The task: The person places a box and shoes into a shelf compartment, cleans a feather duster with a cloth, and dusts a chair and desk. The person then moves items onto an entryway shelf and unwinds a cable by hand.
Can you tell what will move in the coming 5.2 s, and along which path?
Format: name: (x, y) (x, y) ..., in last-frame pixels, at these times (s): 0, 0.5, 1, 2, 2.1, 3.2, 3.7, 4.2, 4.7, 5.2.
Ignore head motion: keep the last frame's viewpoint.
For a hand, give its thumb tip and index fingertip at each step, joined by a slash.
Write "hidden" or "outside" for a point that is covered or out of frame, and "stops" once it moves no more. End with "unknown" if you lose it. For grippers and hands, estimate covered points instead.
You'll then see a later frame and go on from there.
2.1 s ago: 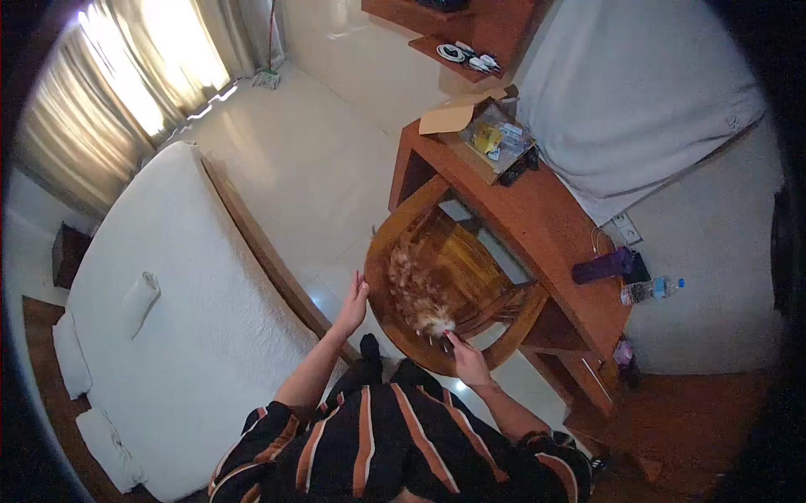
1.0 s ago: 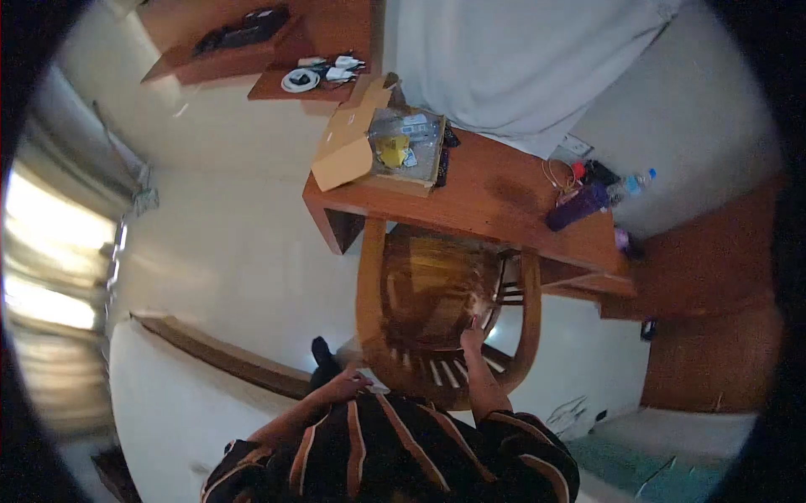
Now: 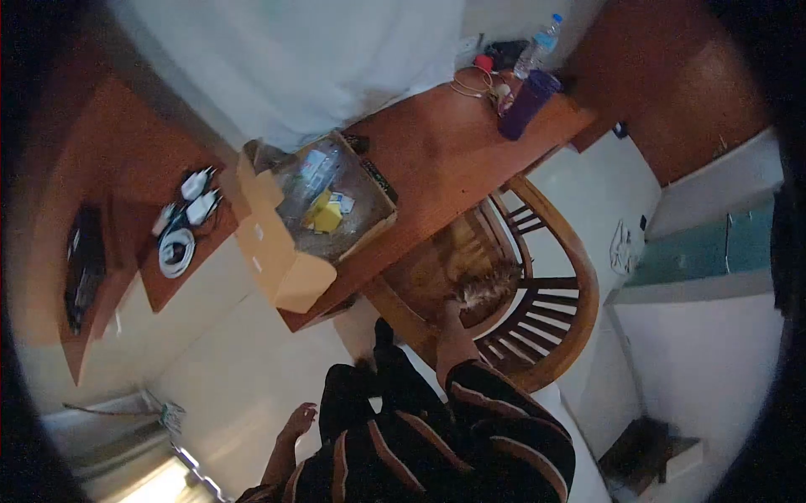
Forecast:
brown feather duster: (489, 287) (485, 297) (480, 308) (482, 272) (462, 249) (517, 221) (446, 163) (582, 239) (618, 211) (579, 141)
left hand: (312, 409)/(315, 407) (283, 368)/(287, 366) (273, 343)/(279, 343) (298, 349)/(304, 346) (299, 350)/(304, 349) (356, 362)/(359, 358) (379, 371)/(379, 368) (418, 389)/(420, 381) (543, 374)/(541, 362) (576, 329)/(565, 328)
right hand: (435, 299)/(443, 299) (382, 260)/(387, 258) (452, 318)/(463, 313) (442, 296)/(448, 290) (426, 283)/(432, 279) (524, 319)/(528, 294) (476, 243)/(476, 211) (579, 308)/(582, 287) (621, 275)/(622, 254) (601, 197)/(597, 178)

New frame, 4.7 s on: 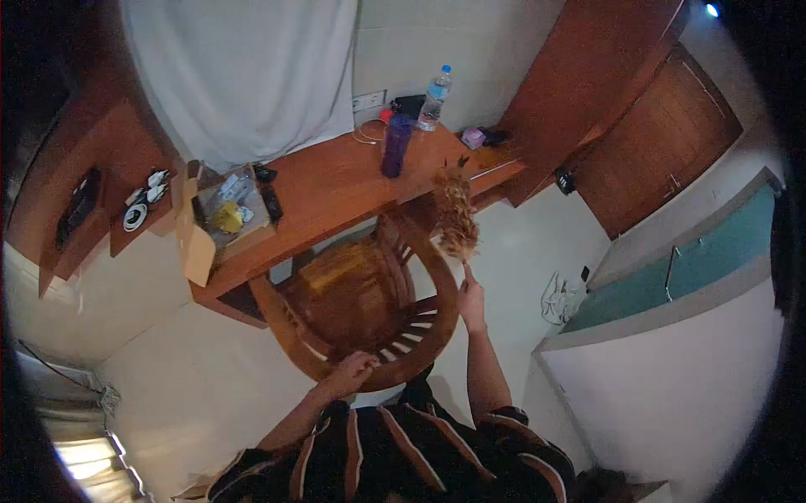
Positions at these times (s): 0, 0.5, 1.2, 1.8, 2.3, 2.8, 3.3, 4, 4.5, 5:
brown feather duster: (456, 220) (441, 170) (517, 161) (446, 157) (440, 149) hidden hidden hidden hidden hidden
purple tumbler: (395, 145) (395, 145) (395, 145) (395, 145) (385, 152) (395, 139) (412, 125) (428, 158) (392, 151) (372, 180)
clear water bottle with blue cap: (435, 98) (435, 98) (435, 98) (435, 98) (435, 98) (436, 98) (432, 104) (429, 120) (363, 106) (335, 109)
left hand: (369, 367)/(374, 358) (426, 340)/(418, 339) (423, 192)/(413, 194) (415, 157)/(388, 162) (403, 159)/(383, 158) (408, 144)/(396, 141) (427, 130)/(413, 126) (446, 159)/(434, 159) (410, 152)/(397, 151) (394, 179)/(375, 181)
right hand: (466, 283)/(466, 263) (467, 220)/(462, 203) (528, 198)/(526, 193) (467, 182)/(461, 181) (445, 174)/(439, 172) (441, 108)/(446, 88) (432, 110)/(437, 98) (441, 134)/(428, 118) (367, 114)/(362, 98) (337, 117)/(336, 101)

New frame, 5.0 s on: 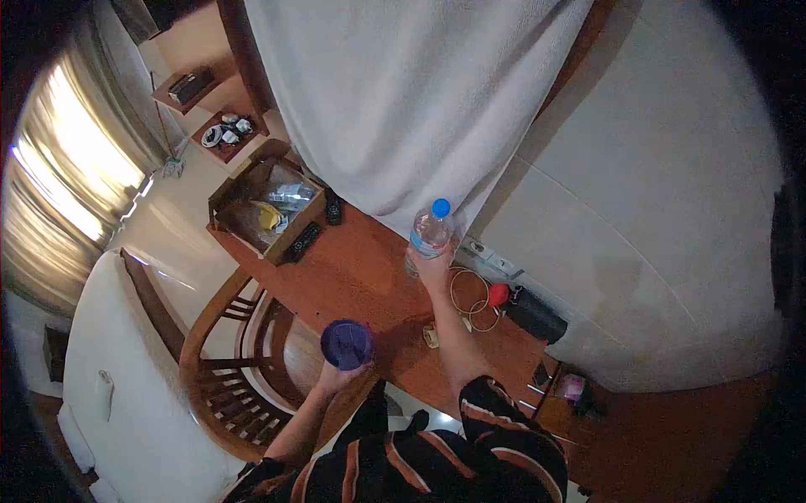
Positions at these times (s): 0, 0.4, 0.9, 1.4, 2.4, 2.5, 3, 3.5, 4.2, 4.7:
purple tumbler: (348, 345) (368, 342) (396, 314) (461, 286) (463, 249) stops
cream and tan rolled pouch: (432, 336) (432, 336) (432, 336) (432, 336) (444, 344) (452, 347) (425, 341) (416, 338) (503, 385) outside
small red bundle: (499, 294) (499, 294) (499, 294) (499, 294) (499, 294) (499, 294) (499, 294) (485, 296) (566, 397) outside
left hand: (369, 368)/(360, 346) (385, 366)/(378, 340) (414, 341)/(411, 320) (465, 306)/(455, 275) (446, 313)/(439, 292) (442, 316)/(435, 296) (433, 337)/(431, 331) (406, 329)/(422, 329) (485, 384)/(510, 365) outside
right hand: (411, 249)/(440, 229) (407, 249)/(440, 226) (437, 296)/(441, 274) (457, 316)/(461, 295) (440, 356)/(458, 330) (444, 352)/(459, 326) (479, 339)/(486, 317) (484, 298)/(494, 286) (576, 407)/(577, 378) outside

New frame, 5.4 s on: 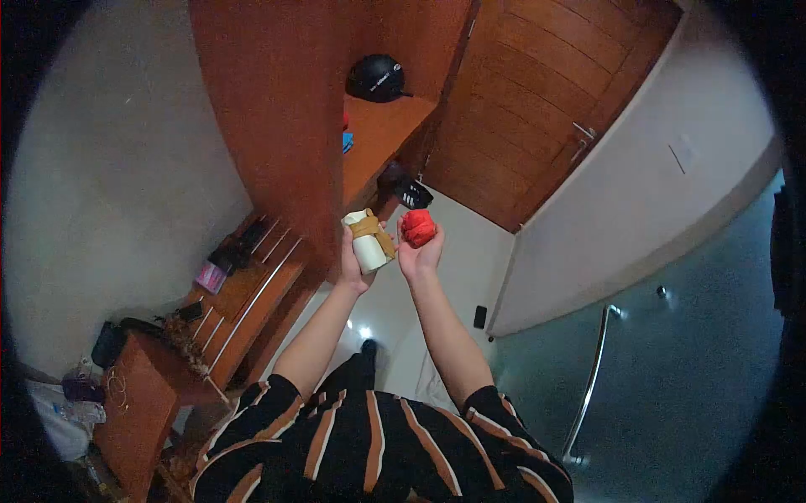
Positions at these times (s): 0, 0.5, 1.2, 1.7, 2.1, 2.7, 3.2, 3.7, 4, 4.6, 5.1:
cream and tan rolled pouch: (368, 240) (380, 126) (354, 90) (330, 107) (327, 108) (326, 108) (326, 108) (326, 108) (326, 108) hidden hidden
small red bundle: (418, 228) (405, 122) (367, 90) (340, 100) (331, 104) (332, 103) (332, 99) (332, 99) (332, 99) hidden hidden
left hand: (342, 225)/(371, 217) (359, 122)/(376, 119) (341, 90)/(344, 90) (321, 105)/(320, 111) (319, 105)/(309, 112) (341, 87)/(329, 83) (403, 137)/(391, 129) (464, 268)/(461, 276) (465, 288)/(464, 291) (385, 405)/(385, 408) (254, 468)/(250, 471)
right hand: (436, 223)/(417, 213) (413, 115)/(402, 116) (373, 84)/(365, 86) (346, 93)/(342, 97) (331, 98)/(333, 101) (335, 100)/(333, 103) (373, 113)/(365, 109) (411, 175)/(407, 180) (398, 230)/(395, 234) (297, 305)/(297, 307) (155, 384)/(151, 382)

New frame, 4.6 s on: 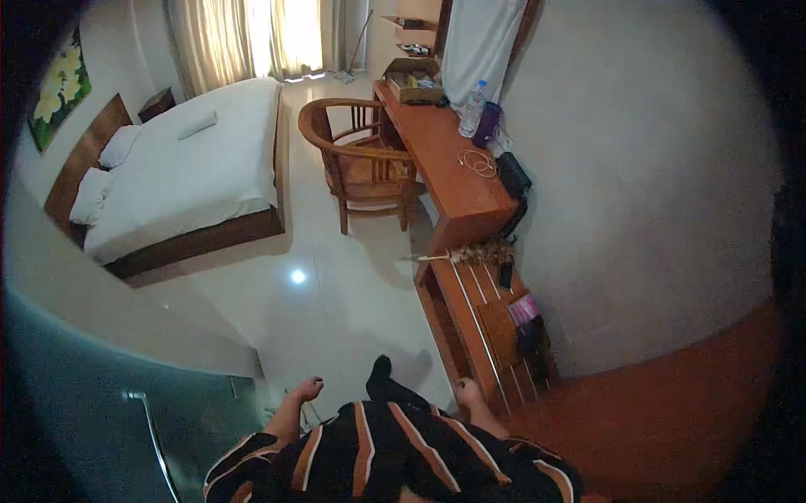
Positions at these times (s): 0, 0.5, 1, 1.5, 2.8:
thin white cable: (476, 162) (476, 162) (476, 162) (469, 161) (267, 122)
left hand: (321, 384)/(319, 380) (356, 239)/(357, 233) (428, 157)/(430, 151) (432, 148)/(434, 146) (255, 131)/(258, 135)
right hand: (458, 384)/(457, 383) (468, 206)/(472, 203) (479, 163)/(493, 167) (480, 171)/(486, 170) (276, 84)/(277, 86)

